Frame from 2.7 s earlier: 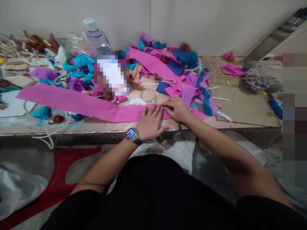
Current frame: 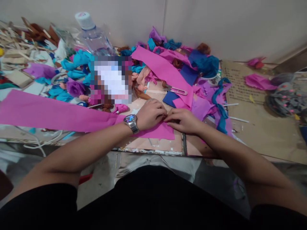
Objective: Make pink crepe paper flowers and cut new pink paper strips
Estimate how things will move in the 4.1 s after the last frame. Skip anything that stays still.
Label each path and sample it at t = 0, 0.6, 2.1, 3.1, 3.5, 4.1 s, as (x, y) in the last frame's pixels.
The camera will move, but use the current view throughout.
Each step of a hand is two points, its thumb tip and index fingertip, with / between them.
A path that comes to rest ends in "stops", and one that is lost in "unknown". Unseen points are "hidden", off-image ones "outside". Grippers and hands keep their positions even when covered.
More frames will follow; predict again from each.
long pink crepe paper strip: (84, 120) (84, 118) (95, 122) stops
right hand: (167, 124)/(163, 123) (167, 122)/(166, 121) (166, 120)/(168, 122) (164, 118)/(168, 121) (167, 118)/(168, 121) (168, 117)/(168, 118)

